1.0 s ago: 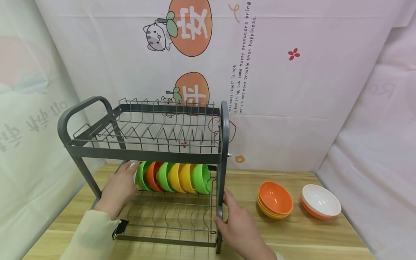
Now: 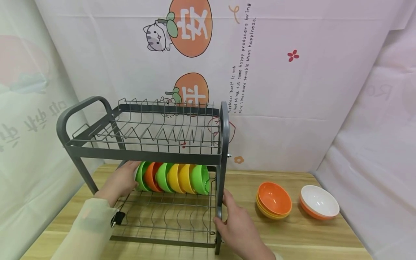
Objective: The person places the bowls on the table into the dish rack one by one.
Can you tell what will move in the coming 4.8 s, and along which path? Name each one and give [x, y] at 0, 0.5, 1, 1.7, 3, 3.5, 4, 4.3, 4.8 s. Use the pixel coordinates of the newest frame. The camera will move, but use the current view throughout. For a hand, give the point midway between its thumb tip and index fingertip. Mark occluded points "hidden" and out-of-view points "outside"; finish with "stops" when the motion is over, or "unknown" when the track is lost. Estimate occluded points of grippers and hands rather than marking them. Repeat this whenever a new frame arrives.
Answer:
white bowl: [136, 173] hidden hidden [132, 170] [127, 176] stops
left hand: [144, 172] [140, 172] [137, 173] [142, 181] [220, 199] [224, 200] [226, 205] stops
right hand: [220, 203] [220, 203] [220, 203] [221, 204] [220, 205] [221, 207] [241, 199] [271, 189] [328, 186]

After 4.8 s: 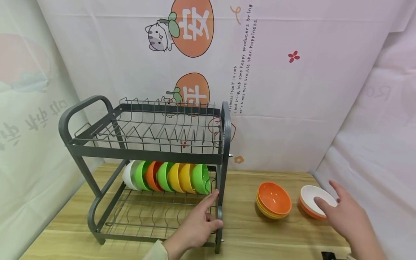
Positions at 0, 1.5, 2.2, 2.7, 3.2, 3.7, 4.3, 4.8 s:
white bowl: [317, 199] [318, 200] [317, 201] [315, 200] [316, 200] [321, 194] [308, 188] [280, 198]
right hand: [327, 186] [333, 202] [333, 208] [333, 204] [336, 203] [342, 196] [324, 192] [294, 198]

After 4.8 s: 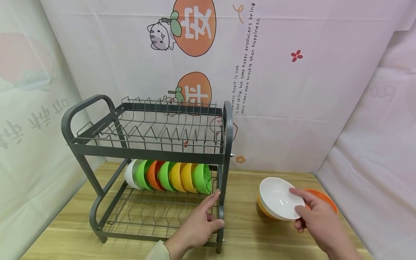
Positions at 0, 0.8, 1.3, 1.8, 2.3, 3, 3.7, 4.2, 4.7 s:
white bowl: [281, 199] [251, 218] [244, 223] [233, 231] [223, 231] [191, 211] [180, 207] [186, 207] [193, 206]
left hand: [227, 205] [227, 206] [222, 201] [218, 214] [214, 222] [186, 205] [183, 204] [191, 206] [204, 207]
right hand: [296, 199] [266, 213] [259, 217] [248, 221] [237, 223] [235, 206] [225, 202] stops

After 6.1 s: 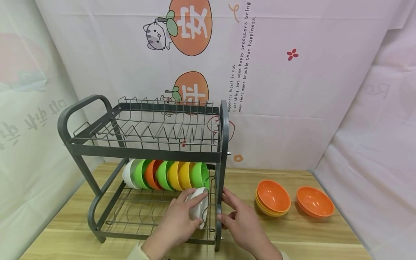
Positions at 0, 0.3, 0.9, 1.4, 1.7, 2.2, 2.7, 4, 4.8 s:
orange bowl: [316, 202] [316, 202] [316, 202] [316, 202] [316, 202] [316, 202] [317, 203] [284, 200] [224, 223]
left hand: [209, 207] [210, 207] [209, 206] [209, 205] [209, 205] [209, 204] [212, 198] [225, 199] [216, 210]
right hand: [223, 200] [222, 201] [276, 191] [343, 196] [346, 204] [338, 210] [335, 209] [299, 196] [243, 211]

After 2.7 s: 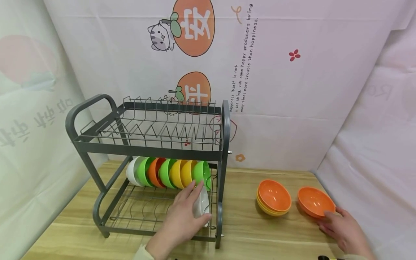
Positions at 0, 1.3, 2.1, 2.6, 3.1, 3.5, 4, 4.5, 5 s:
orange bowl: [317, 203] [281, 197] [222, 218] [192, 201] [161, 189] [164, 194] [175, 201] [182, 201] [184, 203]
left hand: [213, 196] [226, 197] [216, 208] [184, 193] [161, 184] [168, 190] [185, 199] [195, 203] [196, 202]
right hand: [336, 210] [299, 196] [243, 209] [230, 182] [222, 184] stops

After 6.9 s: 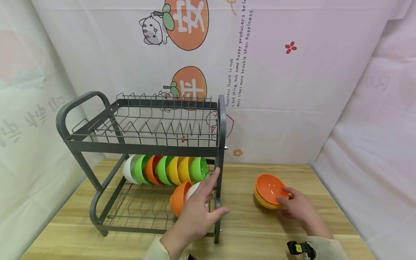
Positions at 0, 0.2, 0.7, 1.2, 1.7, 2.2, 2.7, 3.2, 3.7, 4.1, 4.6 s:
orange bowl: [272, 189] [272, 190] [273, 191] [275, 190] [279, 188] [271, 188] [254, 197] [245, 205] [236, 210] [232, 213] [219, 222]
left hand: [229, 188] [230, 189] [229, 190] [229, 190] [228, 189] [228, 189] [231, 187] [232, 190] [230, 204] [227, 207] [216, 210]
right hand: [283, 193] [283, 194] [289, 193] [292, 190] [296, 188] [285, 189] [267, 196] [259, 201] [248, 206] [244, 207] [240, 189]

